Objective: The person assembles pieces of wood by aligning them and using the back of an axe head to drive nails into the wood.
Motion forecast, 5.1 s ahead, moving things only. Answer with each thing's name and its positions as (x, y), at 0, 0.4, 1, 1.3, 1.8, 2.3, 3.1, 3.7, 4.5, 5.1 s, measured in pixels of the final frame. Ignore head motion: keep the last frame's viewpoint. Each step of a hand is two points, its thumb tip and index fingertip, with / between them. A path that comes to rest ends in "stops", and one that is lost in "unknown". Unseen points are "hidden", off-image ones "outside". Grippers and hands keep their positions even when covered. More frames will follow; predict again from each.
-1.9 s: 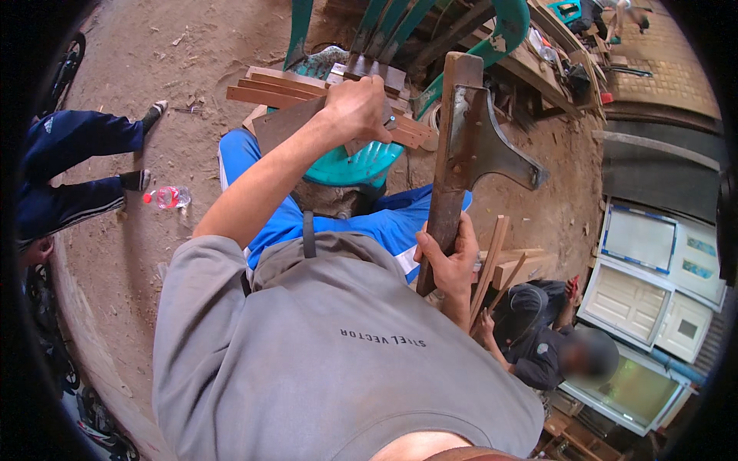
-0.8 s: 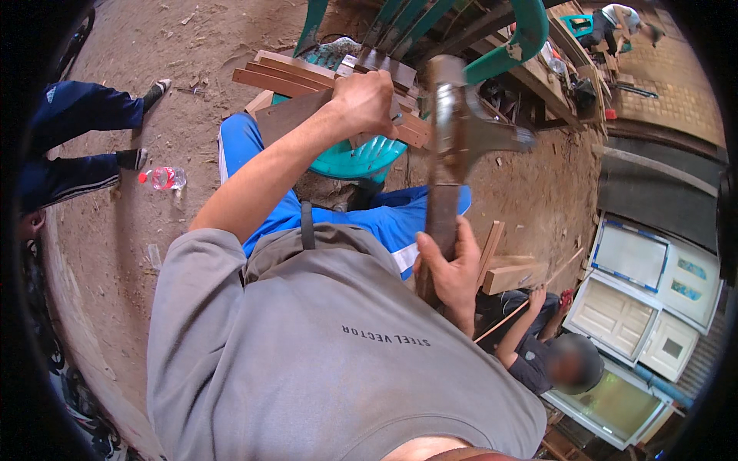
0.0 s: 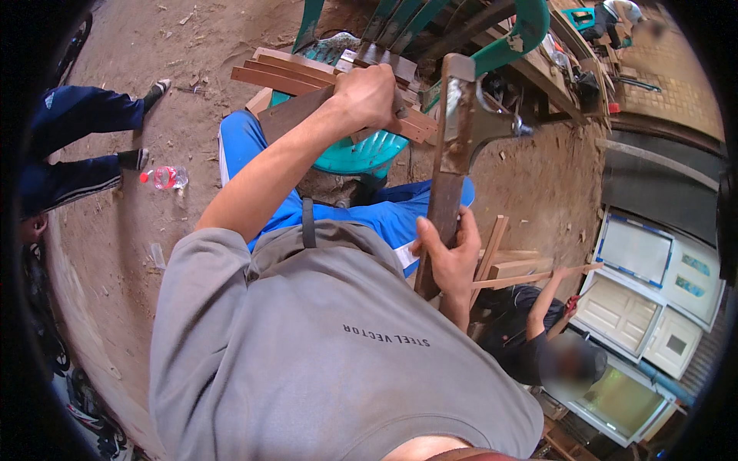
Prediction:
wooden bar tool with metal bracket and rod: (451, 167) (428, 108) (415, 109) (408, 108) (416, 112) (417, 113) (436, 137) (427, 148) (484, 138) (433, 141)
dark brown wooden board with a metal pin: (300, 112) (294, 119) (290, 125) (314, 127) (323, 120) (325, 120) (327, 120) (327, 121) (334, 119) (334, 122)
left hand: (392, 127)/(379, 89) (386, 132)/(375, 85) (384, 123)/(392, 62) (360, 199)/(362, 191) (394, 147)/(364, 79) (388, 142)/(369, 81) (395, 138)/(381, 79) (395, 138)/(382, 81) (393, 139)/(379, 80) (390, 143)/(378, 80)
right hand: (420, 220)/(434, 207) (412, 125)/(432, 120) (397, 123)/(414, 118) (389, 125)/(406, 121) (400, 124)/(414, 122) (402, 122)/(414, 120) (434, 181)/(441, 161) (439, 182)/(448, 169) (433, 184)/(473, 156) (428, 190)/(454, 163)

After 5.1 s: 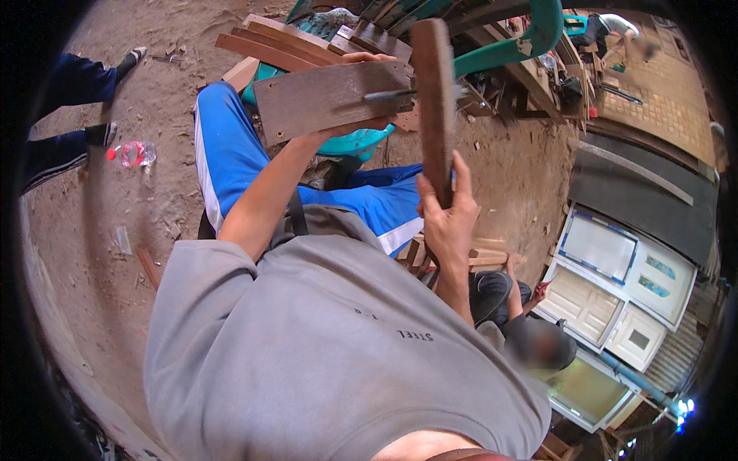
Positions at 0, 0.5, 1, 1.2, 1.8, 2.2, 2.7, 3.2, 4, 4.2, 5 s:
wooden bar tool with metal bracket and rod: (436, 129) (490, 121) (531, 135) (423, 133) (494, 122) (509, 116) (515, 128) (425, 128) (435, 162) (410, 174) (390, 168)
dark brown wooden board with a metal pin: (332, 99) (330, 98) (332, 101) (330, 101) (328, 96) (331, 100) (333, 104) (331, 106) (314, 109) (287, 110) (232, 106)
short light reddish wooden slat: hidden hidden hidden hidden hidden hidden hidden hidden hidden (347, 123) (306, 104)
left hand: (391, 127)/(386, 60) (391, 126)/(381, 57) (397, 127)/(393, 63) (395, 126)/(390, 60) (393, 121)/(387, 62) (397, 125)/(381, 57) (398, 118)/(386, 60) (404, 126)/(398, 69) (381, 110)/(368, 69) (349, 116)/(343, 92) (262, 70)/(271, 57)
right hand: (427, 179)/(454, 154) (449, 176)/(486, 156) (477, 176)/(508, 161) (424, 177)/(454, 156) (442, 174)/(471, 158) (449, 165)/(480, 149) (447, 168)/(484, 152) (422, 175)/(443, 156) (418, 191)/(428, 182) (399, 199)/(409, 189) (381, 200)/(392, 189)

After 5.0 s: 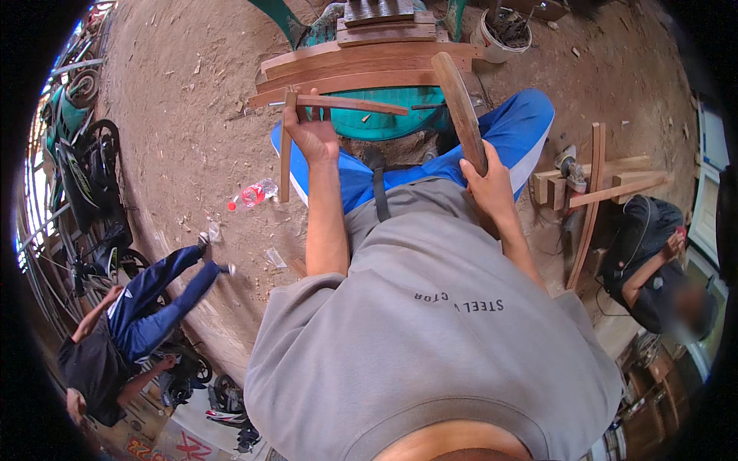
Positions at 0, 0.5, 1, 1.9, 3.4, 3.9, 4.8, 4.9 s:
wooden bar tool with metal bracket and rod: (465, 124) (466, 121) (448, 114) (427, 77) (496, 124) (501, 122) (538, 117) (501, 119)
dark brown wooden board with a metal pin: (286, 145) (296, 124) (296, 120) (326, 98) (403, 110) (402, 130) (398, 129) (407, 127)
short light reddish wooden slat: (352, 105) (365, 121) (371, 119) (392, 120) (453, 169) stops
left hand: (287, 109)/(294, 90) (279, 113)/(319, 96) (279, 111)/(322, 88) (350, 85)/(372, 69) (472, 130)/(458, 102) (470, 124)/(438, 73) (463, 132)/(454, 97) (472, 131)/(458, 91)
right hand: (467, 162)/(479, 144) (467, 158)/(478, 141) (456, 154)/(468, 132) (404, 140)/(449, 94) (508, 154)/(504, 138) (509, 160)/(518, 138) (524, 158)/(529, 138) (510, 160)/(518, 138)

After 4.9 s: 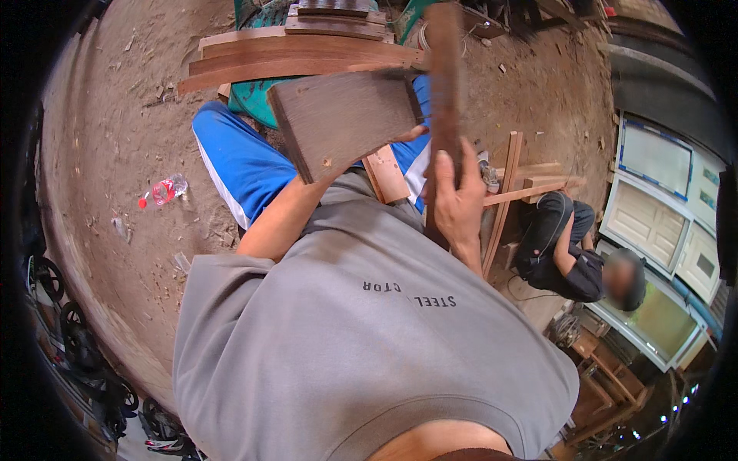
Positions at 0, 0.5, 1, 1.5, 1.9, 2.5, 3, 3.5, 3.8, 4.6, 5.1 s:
wooden bar tool with metal bracket and rod: (444, 118) (508, 132) (482, 130) (489, 122) (476, 106) (437, 108) (471, 170) (411, 183) (410, 182) hidden hidden
dark brown wooden board with a metal pin: (345, 119) (319, 72) (312, 52) (316, 60) (316, 55) (310, 74) (307, 99) (312, 103) (321, 104) (333, 116) (341, 131)
axe with wooden handle: hidden hidden hidden hidden (526, 263) (526, 263) (526, 263) (526, 263) (526, 263) (512, 260) (490, 206)
left hand: (409, 128)/(402, 89) (383, 96)/(364, 69) (342, 60)/(344, 53) (347, 60)/(371, 62) (335, 50)/(377, 51) (326, 65)/(359, 71) (341, 111)/(340, 95) (344, 122)/(338, 97) (352, 126)/(347, 101) (362, 150)/(362, 124) (374, 166)/(372, 136)
right hand: (451, 155)/(457, 137) (496, 180)/(484, 146) (462, 173)/(453, 151) (452, 172)/(455, 149) (429, 176)/(444, 143) (410, 165)/(423, 133) (462, 166)/(466, 170) (416, 191)/(420, 194) (416, 201)/(421, 200) (484, 276)/(488, 264) (463, 214)/(474, 214)

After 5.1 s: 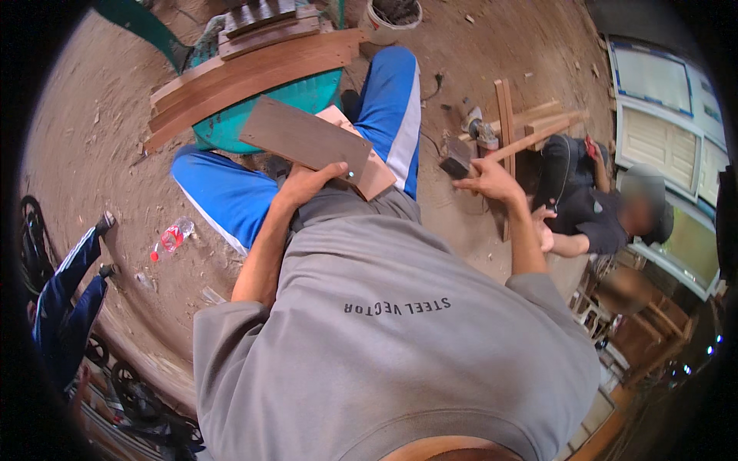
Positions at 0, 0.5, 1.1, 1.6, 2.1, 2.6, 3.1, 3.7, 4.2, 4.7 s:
dark brown wooden board with a metal pin: (306, 138) (303, 121) (265, 127) (213, 143) (209, 121) (220, 119) (230, 109) (232, 112) (224, 115) (227, 117)
short light reddish wooden slat: (370, 171) (370, 171) (341, 117) (280, 114) (282, 97) (268, 115) (273, 116) (272, 132) (258, 123) (255, 127)
axe with wooden handle: (479, 175) (408, 169) (339, 129) (242, 142) (278, 138) (323, 126) (348, 99) (334, 103) (318, 110) (313, 117)
left hand: (347, 164)/(340, 133) (340, 146)/(339, 120) (292, 126)/(300, 123) (228, 138)/(244, 135) (237, 118)/(245, 98) (214, 123)/(232, 100) (214, 126)/(239, 101) (214, 130)/(245, 112) (227, 120)/(240, 95) (233, 123)/(239, 94)
right hand: (459, 186)/(472, 183) (399, 161)/(407, 164) (356, 112)/(368, 103) (280, 100)/(296, 106) (277, 97)/(291, 106) (260, 96)/(280, 103) (285, 115)/(286, 78) (273, 101)/(280, 88) (260, 86)/(265, 80) (256, 90)/(258, 82)

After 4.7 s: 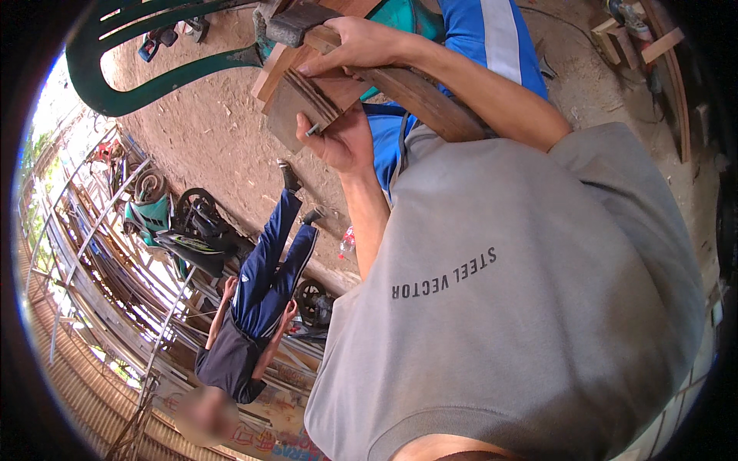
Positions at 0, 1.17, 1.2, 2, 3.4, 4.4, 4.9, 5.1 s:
dark brown wooden board with a metal pin: (296, 109) (292, 115) (292, 114) (302, 113) (305, 101) (301, 92) (312, 69) (311, 69)
short light reddish wooden slat: (344, 90) (344, 88) (344, 86) (361, 73) hidden hidden hidden hidden
axe with wooden handle: (375, 71) (378, 72) (378, 71) (397, 55) (400, 33) (369, 109) (379, 56) (367, 63)
left hand: (299, 118)/(301, 79) (301, 119)/(302, 80) (301, 119)/(302, 79) (313, 111)/(310, 76) (331, 91)/(325, 72) (333, 70)/(328, 65) (316, 65)/(304, 57) (306, 73)/(300, 62)
right hand: (304, 77)/(317, 54) (306, 73)/(319, 54) (307, 72)/(319, 51) (331, 50)/(350, 34) (397, 79)/(373, 12) (379, 130)/(346, 69) (373, 82)/(361, 52) (358, 82)/(362, 59)

